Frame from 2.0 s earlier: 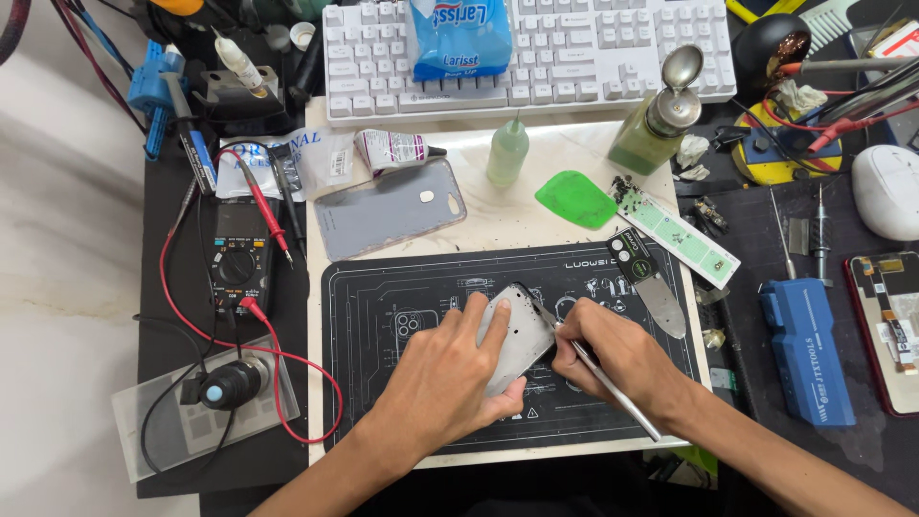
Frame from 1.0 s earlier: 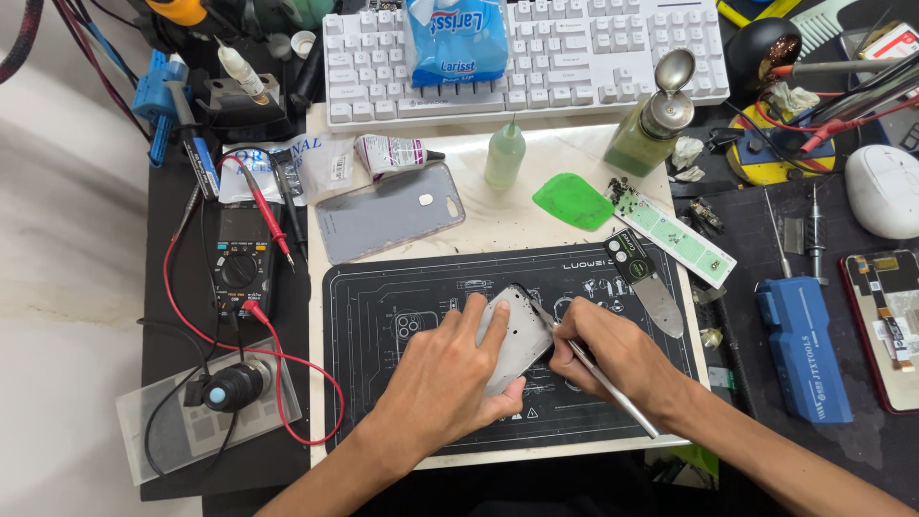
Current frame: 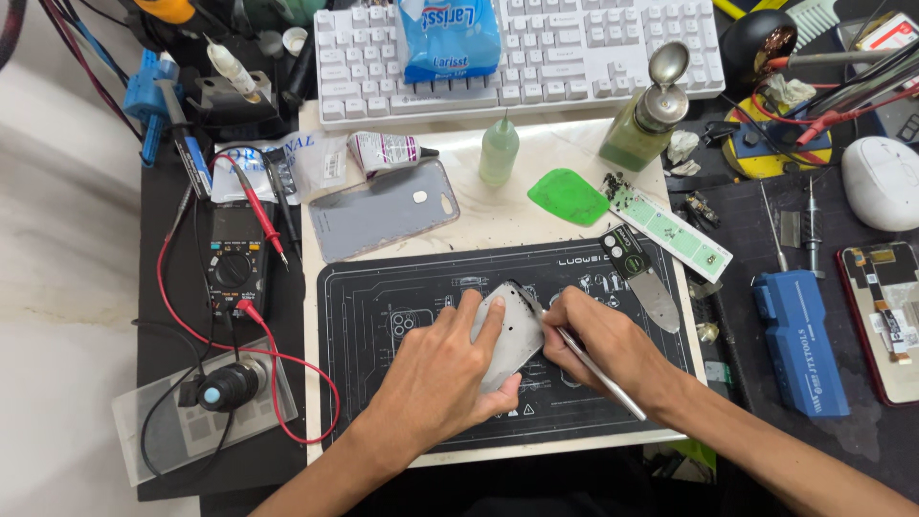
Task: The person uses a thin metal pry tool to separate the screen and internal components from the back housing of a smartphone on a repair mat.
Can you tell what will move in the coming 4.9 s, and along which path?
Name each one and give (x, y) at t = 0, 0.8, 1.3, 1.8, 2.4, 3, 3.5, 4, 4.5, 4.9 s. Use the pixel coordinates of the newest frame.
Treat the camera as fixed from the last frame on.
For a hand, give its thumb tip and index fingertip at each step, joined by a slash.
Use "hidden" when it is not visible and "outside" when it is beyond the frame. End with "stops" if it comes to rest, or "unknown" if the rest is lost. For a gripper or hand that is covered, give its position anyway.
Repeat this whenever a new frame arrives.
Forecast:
silver smartphone housing: (500, 342) (502, 343) (502, 344) (504, 344) (504, 345) (501, 344) (508, 360) stops
thin silver pen-shaped pry tool: (586, 360) (592, 367) (587, 359) (585, 355) (594, 359) (590, 360) (593, 370) (603, 376) (596, 374) (598, 371)
left hand: (515, 386)/(493, 304) (513, 386)/(493, 305) (515, 386)/(493, 305) (517, 388)/(495, 304) (516, 390)/(494, 305) (513, 387)/(491, 306) (520, 401)/(500, 320) stops

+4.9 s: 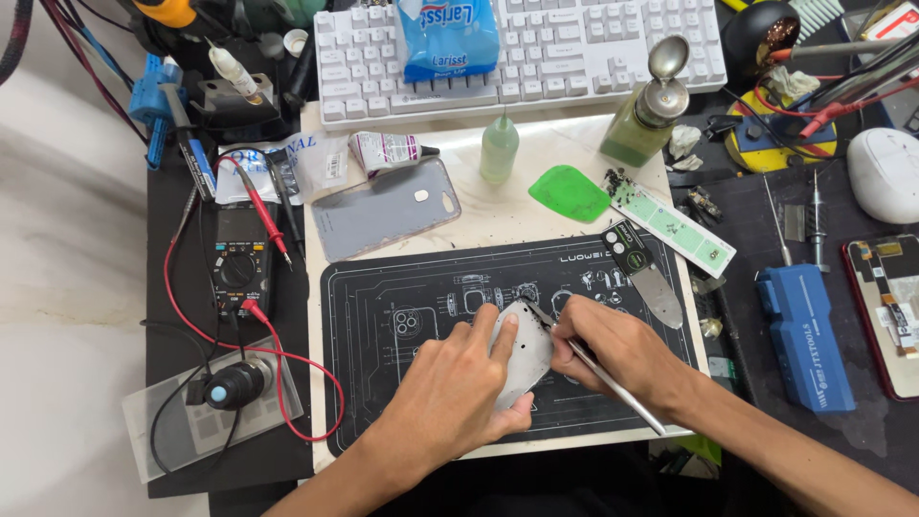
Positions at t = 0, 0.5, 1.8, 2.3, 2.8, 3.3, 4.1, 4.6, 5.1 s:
silver smartphone housing: (511, 362) (511, 363) (575, 313) (581, 319) (589, 339) (591, 345) stops
thin silver pen-shaped pry tool: (600, 372) (596, 369) (669, 286) (680, 287) (669, 314) (661, 323) (654, 337) stops
left hand: (525, 405)/(504, 322) (524, 405)/(503, 321) (564, 363)/(572, 273) (564, 368)/(582, 277) (572, 384)/(574, 307) (572, 390)/(570, 315) (572, 399)/(573, 326) (573, 394)/(578, 315) (581, 396)/(583, 312)
right hand: (551, 355)/(567, 338) (552, 346)/(566, 330) (595, 287)/(598, 268) (612, 274)/(615, 276) (619, 293)/(633, 284) (622, 305)/(635, 291) (618, 324)/(618, 291) (617, 314)/(629, 292) (616, 318)/(630, 295)

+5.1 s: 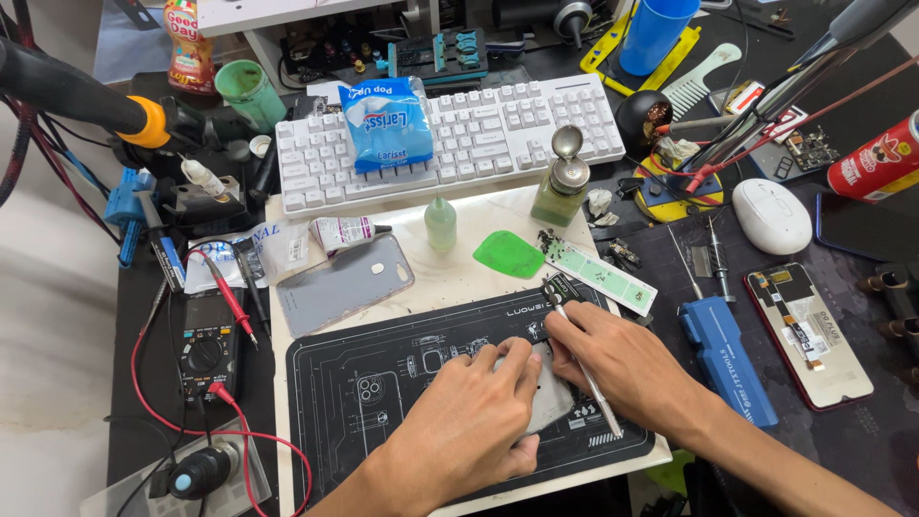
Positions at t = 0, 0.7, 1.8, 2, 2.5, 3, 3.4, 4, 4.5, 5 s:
thin silver pen-shaped pry tool: (587, 375) (613, 347) (640, 315) (640, 313) (639, 312) (635, 321) (631, 323) (633, 318) (644, 341) (646, 339)
left hand: (529, 444)/(522, 363) (536, 443)/(532, 357) (541, 449)/(544, 350) (541, 450)/(546, 351) (539, 448)/(545, 350) (538, 460)/(549, 361) (538, 462)/(553, 369) (540, 463)/(554, 369) (536, 464)/(550, 370) (533, 462)/(548, 365)
right hand: (555, 365)/(564, 343) (568, 346)/(577, 333) (580, 309)/(590, 323) (579, 306)/(589, 321) (578, 303)/(575, 317) (572, 316)/(581, 332) (576, 327)/(584, 340) (579, 320)/(585, 335) (584, 329)/(610, 340) (619, 331)/(629, 314)

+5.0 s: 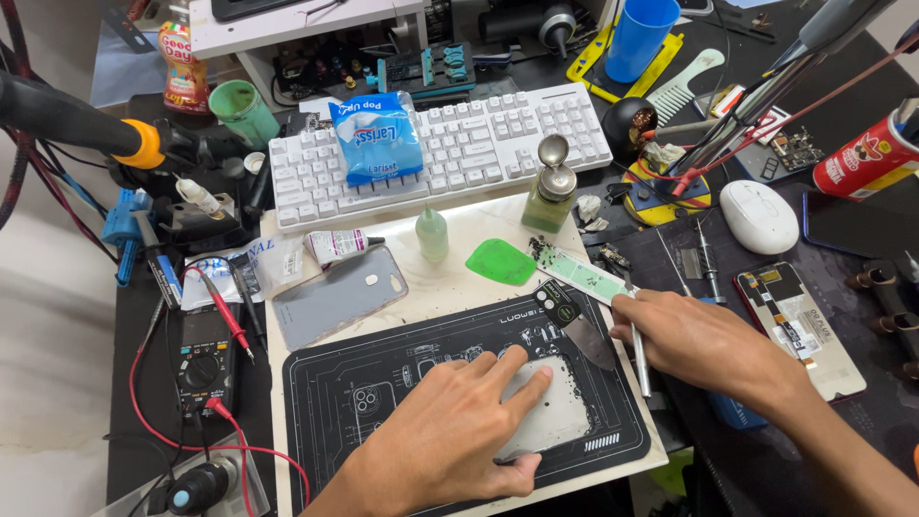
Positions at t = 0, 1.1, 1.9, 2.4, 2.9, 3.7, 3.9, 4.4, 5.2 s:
silver smartphone housing: (531, 414) (477, 415) (450, 434) (450, 435) (428, 415) (446, 432) (443, 426) (432, 418) (438, 423)
thin silver pen-shaped pry tool: (638, 342) (613, 358) (560, 418) (552, 425) (548, 407) (543, 426) (543, 421) (538, 414) (554, 405)
left hand: (526, 468)/(539, 371) (486, 463)/(487, 378) (460, 477)/(453, 394) (457, 478)/(454, 395) (418, 465)/(449, 390) (451, 476)/(450, 396) (442, 471)/(448, 392) (423, 464)/(448, 392) (436, 465)/(447, 389)
right hand: (610, 335)/(620, 317) (556, 329)/(562, 317) (508, 404)/(516, 392) (505, 413)/(510, 392) (510, 410)/(509, 390) (502, 415)/(506, 396) (503, 416)/(505, 393) (498, 413)/(501, 392) (507, 389)/(516, 377)

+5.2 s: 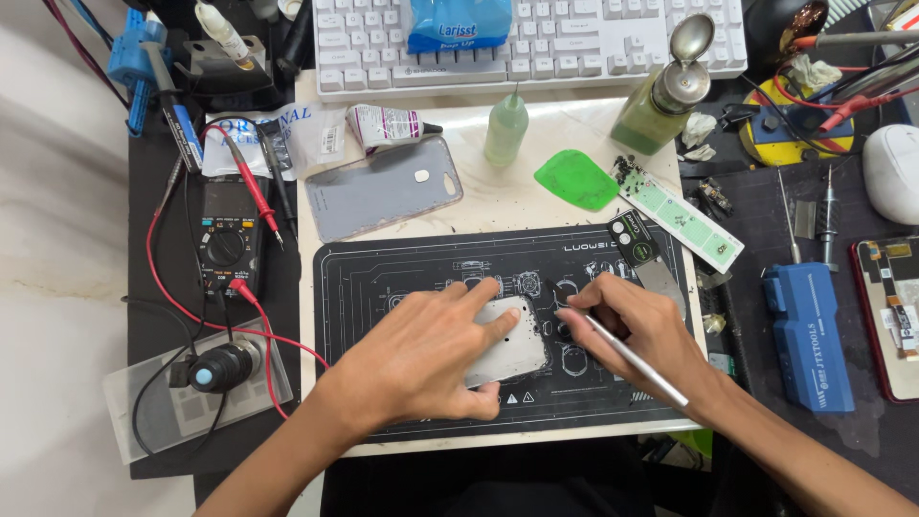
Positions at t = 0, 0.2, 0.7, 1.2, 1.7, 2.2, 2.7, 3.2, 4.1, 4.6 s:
silver smartphone housing: (491, 348) (499, 354) (501, 359) (504, 339) (500, 337) (506, 343) (508, 359) (524, 366) (537, 367) (501, 343)
thin silver pen-shaped pry tool: (620, 349) (629, 358) (642, 393) (626, 332) (639, 314) (626, 334) (612, 352) (615, 346) (647, 317) (631, 357)
left hand: (486, 391)/(505, 313) (501, 400)/(505, 316) (503, 403)/(509, 318) (506, 387)/(516, 303) (510, 394)/(544, 323) (526, 383)/(544, 326) (526, 416)/(543, 349) (536, 422)/(552, 354) (536, 429)/(551, 347) (517, 383)/(515, 318)
right hand: (568, 322)/(581, 311) (573, 330)/(582, 313) (585, 366)/(599, 344) (584, 308)/(589, 289) (579, 304)/(580, 293) (579, 306)/(582, 292) (586, 331)/(576, 305) (576, 322)/(582, 300) (604, 290)/(611, 280) (580, 331)/(571, 294)

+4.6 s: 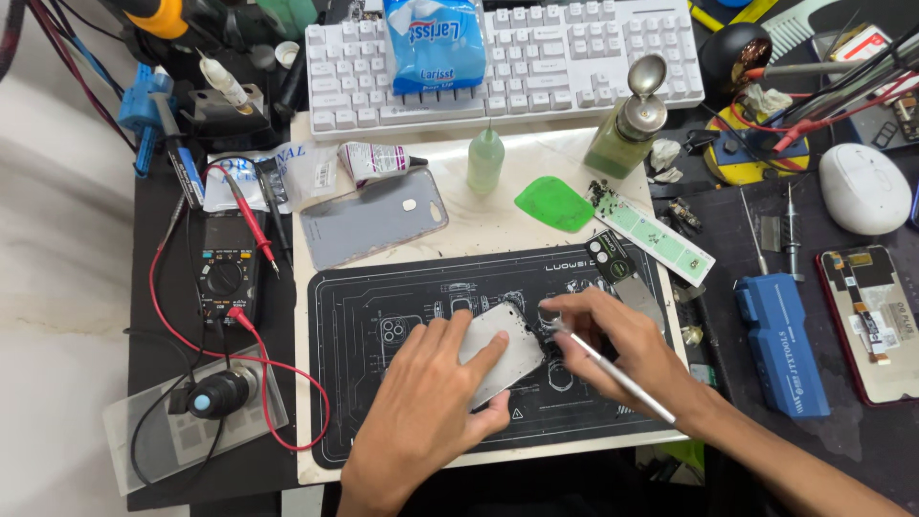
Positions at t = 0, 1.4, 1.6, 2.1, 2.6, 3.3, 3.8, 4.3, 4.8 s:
thin silver pen-shaped pry tool: (610, 369) (607, 417) (603, 414) (585, 387) (587, 398) (580, 394) (587, 388) (586, 391) (585, 383)
left hand: (503, 397)/(499, 335) (507, 398)/(497, 340) (507, 399)/(495, 341) (507, 397)/(494, 342) (507, 396)/(494, 341) (510, 396)/(496, 339) (522, 400)/(501, 338) stops
right hand: (562, 346)/(552, 311) (585, 388)/(580, 382) (567, 397)/(564, 375) (544, 365)/(554, 355) (550, 373)/(564, 368) (548, 381)/(558, 370) (554, 373)/(563, 360) (567, 380)/(563, 367) (563, 381)/(560, 360)

